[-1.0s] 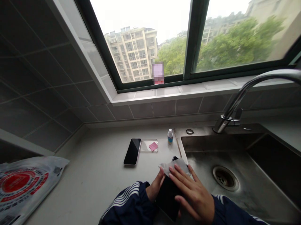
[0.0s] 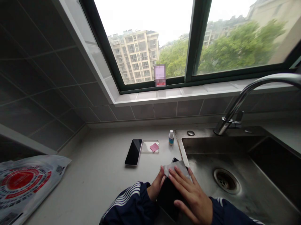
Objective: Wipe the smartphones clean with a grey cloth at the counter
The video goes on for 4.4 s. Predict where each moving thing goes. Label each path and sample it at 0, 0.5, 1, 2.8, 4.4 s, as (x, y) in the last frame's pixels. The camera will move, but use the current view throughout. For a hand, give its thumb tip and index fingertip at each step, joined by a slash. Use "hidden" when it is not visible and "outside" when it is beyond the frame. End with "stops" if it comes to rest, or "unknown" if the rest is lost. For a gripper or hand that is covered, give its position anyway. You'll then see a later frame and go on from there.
white-backed smartphone: (172, 189) (170, 179) hidden (172, 184) hidden
grey cloth: (176, 173) (170, 188) (176, 173) (178, 169) (173, 174)
left hand: (163, 166)/(183, 169) (157, 162)/(176, 166) unknown
right hand: (176, 199)/(170, 176) (171, 219)/(160, 202) (176, 198)/(169, 179) (186, 187)/(176, 178) (181, 203)/(171, 185)

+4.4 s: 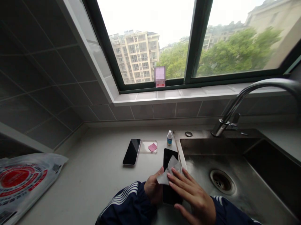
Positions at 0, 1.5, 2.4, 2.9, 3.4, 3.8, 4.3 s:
white-backed smartphone: hidden (164, 172) (165, 173) (167, 175) (167, 175) (164, 175) (169, 182)
grey cloth: (171, 173) (175, 201) (190, 169) (173, 178) (170, 178) (170, 179) (175, 167)
right hand: (178, 202)/(169, 184) (179, 178)/(173, 174) (195, 162)/(195, 160) (176, 197)/(166, 187) (173, 209)/(162, 191) (175, 203)/(165, 192) (172, 196)/(171, 172)

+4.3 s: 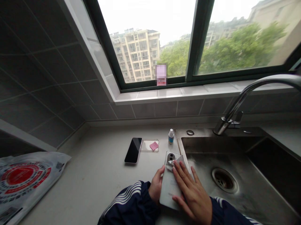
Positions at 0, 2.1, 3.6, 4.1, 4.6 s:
white-backed smartphone: (171, 180) (171, 177) (175, 186) (176, 192) (178, 196)
grey cloth: (177, 166) (172, 183) (179, 163) (182, 163) (182, 165)
left hand: (166, 166)/(181, 169) (158, 162)/(183, 174) (163, 169)/(191, 191) (167, 175)/(190, 203) (170, 180)/(194, 202)
right hand: (174, 194)/(173, 170) (170, 224)/(162, 193) (181, 182)/(178, 164) (188, 180)/(182, 163) (191, 177)/(183, 164)

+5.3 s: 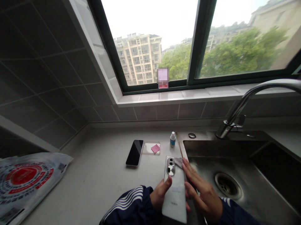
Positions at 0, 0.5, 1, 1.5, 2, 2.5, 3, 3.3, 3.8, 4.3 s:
white-backed smartphone: (175, 189) (173, 182) (162, 171) (163, 173) (171, 180) (172, 183) (165, 176) stops
grey cloth: (181, 164) (180, 173) (175, 183) (173, 181) (178, 175) (175, 173) (175, 185) (175, 186) (175, 189) (176, 190)
left hand: (169, 175)/(187, 184) (174, 181)/(180, 170) (158, 164)/(171, 163) (160, 168)/(171, 165) (167, 175)/(177, 169) (166, 174)/(177, 169) (154, 162)/(174, 166) (155, 163)/(175, 167) (155, 167)/(179, 171) (157, 169)/(175, 168)
right hand: (188, 184)/(182, 166) (183, 191)/(175, 176) (181, 208)/(170, 197) (178, 202)/(170, 183) (178, 202)/(174, 178) (178, 199)/(175, 175) (173, 222)/(165, 198) outside/(162, 203) (178, 213)/(171, 205) (181, 200)/(178, 196)

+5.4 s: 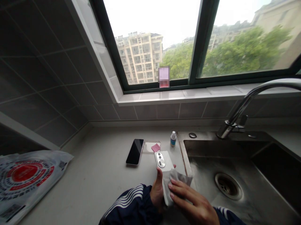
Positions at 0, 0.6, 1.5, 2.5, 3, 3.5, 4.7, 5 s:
white-backed smartphone: (167, 176) (168, 177) (165, 174) (166, 174) (166, 174) (171, 182) (164, 173) (159, 169)
grey cloth: (175, 185) (177, 186) (175, 182) (170, 184) (170, 184) (174, 180) (176, 190) (177, 199)
left hand: (157, 167)/(176, 166) (159, 171)/(176, 168) (154, 162)/(177, 166) (159, 166)/(177, 167) (158, 166)/(174, 166) (164, 172)/(181, 172) (154, 162)/(171, 164) (148, 158)/(166, 158)
right hand: (177, 205)/(171, 197) (173, 211)/(168, 201) (180, 200)/(172, 189) (180, 199)/(172, 186) (180, 201)/(171, 186) (179, 201)/(173, 182) (180, 207)/(173, 203) (184, 204)/(172, 197)

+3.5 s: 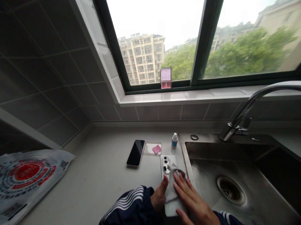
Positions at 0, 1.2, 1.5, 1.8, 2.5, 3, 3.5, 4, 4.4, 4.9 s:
white-backed smartphone: (172, 184) (165, 175) (160, 171) (155, 165) (153, 154) (154, 155) (152, 152) stops
grey cloth: (175, 183) (177, 194) (178, 203) (177, 203) (177, 204) stops
left hand: (165, 175)/(182, 174) (155, 164)/(172, 166) (149, 160)/(167, 160) (147, 156)/(162, 156) (154, 154)/(153, 152) (157, 157)/(148, 147) (156, 157)/(147, 146) (156, 162)/(151, 149) (156, 162)/(150, 150) (143, 154)/(144, 146)
right hand: (180, 205)/(174, 185) (181, 211)/(174, 207) (185, 208)/(173, 200) (184, 208)/(171, 202) (182, 209)/(170, 203) (183, 211)/(169, 207) stops

